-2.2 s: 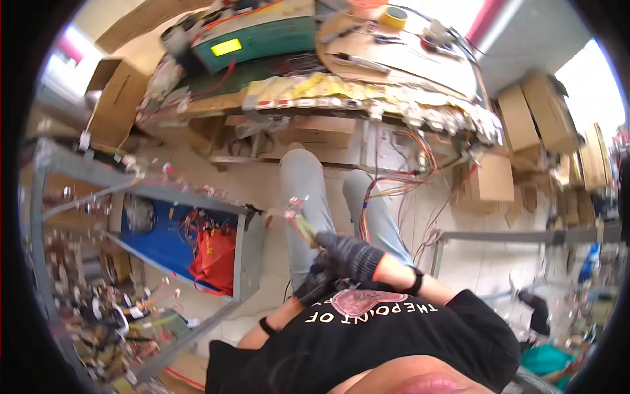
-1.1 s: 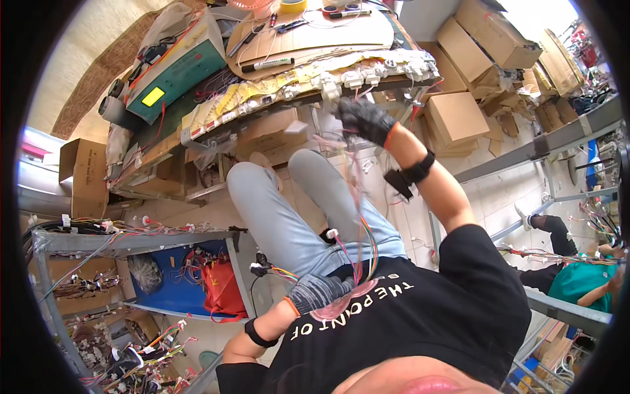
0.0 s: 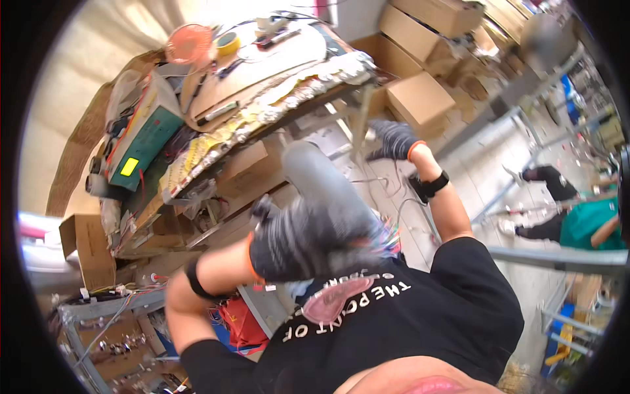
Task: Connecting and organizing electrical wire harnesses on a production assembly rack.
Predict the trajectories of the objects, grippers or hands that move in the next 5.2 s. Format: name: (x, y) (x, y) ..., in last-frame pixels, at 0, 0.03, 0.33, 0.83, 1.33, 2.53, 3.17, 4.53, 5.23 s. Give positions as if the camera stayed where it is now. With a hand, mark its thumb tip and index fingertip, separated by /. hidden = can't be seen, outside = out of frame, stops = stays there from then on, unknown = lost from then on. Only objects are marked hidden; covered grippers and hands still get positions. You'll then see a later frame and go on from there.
multicolored wire harness: (387, 236) (406, 240) (565, 135) (525, 69) hidden hidden hidden hidden hidden
multicolored wire harness with red connectors: hidden hidden hidden hidden hidden (120, 363) (180, 361) (239, 197) (329, 258)
left hand: (348, 253)/(339, 237) (372, 239)/(365, 221) unknown
right hand: (362, 124)/(365, 111) (374, 137)/(374, 122) (527, 260)/(535, 245) (556, 212)/(567, 206) (294, 187)/(286, 170) (331, 172)/(329, 161) (286, 227)/(289, 227) (409, 98)/(411, 97) (339, 200)/(333, 191)

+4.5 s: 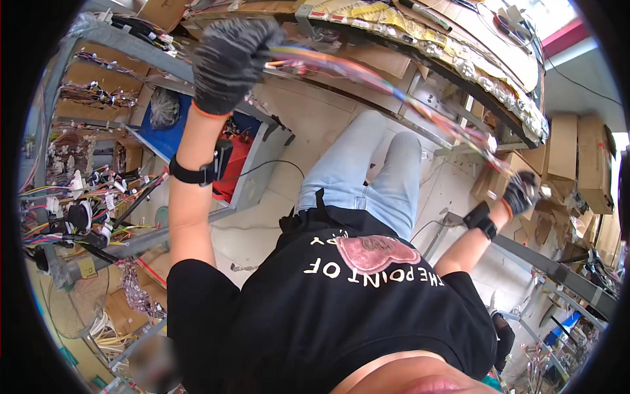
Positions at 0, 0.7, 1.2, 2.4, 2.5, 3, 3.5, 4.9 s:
multicolored wire harness with red connectors: (374, 82) (358, 198) (361, 195) (295, 142) (294, 139) (288, 131) (301, 143) (303, 123)
left hand: (278, 50)/(281, 38) (304, 176)/(304, 168) (313, 150)/(313, 157) (286, 133)/(290, 109) (285, 132)/(286, 109) (280, 127)/(278, 107) (298, 129)/(301, 114) (311, 112)/(317, 99)
right hand: (529, 184)/(531, 185) (413, 171)/(416, 161) (463, 196)/(463, 198) (325, 39)/(324, 39) (326, 35)/(325, 38) (322, 33)/(318, 36) (334, 53)/(336, 49) (339, 44)/(341, 41)

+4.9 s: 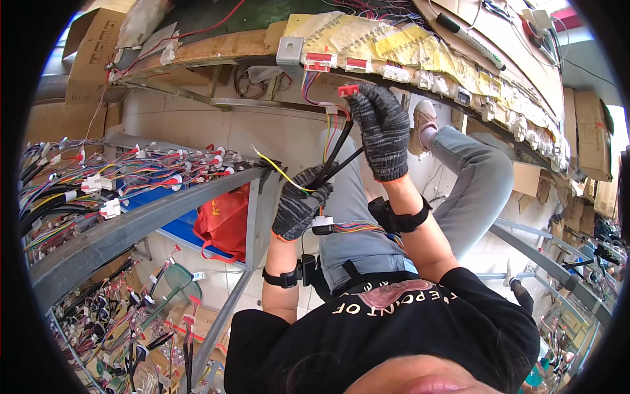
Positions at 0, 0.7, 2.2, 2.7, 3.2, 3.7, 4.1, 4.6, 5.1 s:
multicolored wire harness with red connectors: (330, 227) (330, 222) (357, 221) (386, 214) (379, 209) (362, 215) (380, 198) (402, 182) (401, 186)
left hand: (326, 190)/(328, 170) (329, 187)/(330, 168) (347, 185)/(354, 169) (382, 174)/(387, 167) (381, 168)/(385, 164) (373, 174)/(377, 168) (366, 159)/(370, 142) (343, 190)/(345, 189) (420, 249)/(422, 228)
right hand: (354, 100)/(355, 93) (361, 81)/(358, 86) (412, 139)/(400, 146) (410, 107)/(400, 102) (416, 97)/(388, 96) (391, 138)/(387, 120) (424, 131)/(417, 113) (437, 107)/(434, 115) (443, 100)/(440, 106)

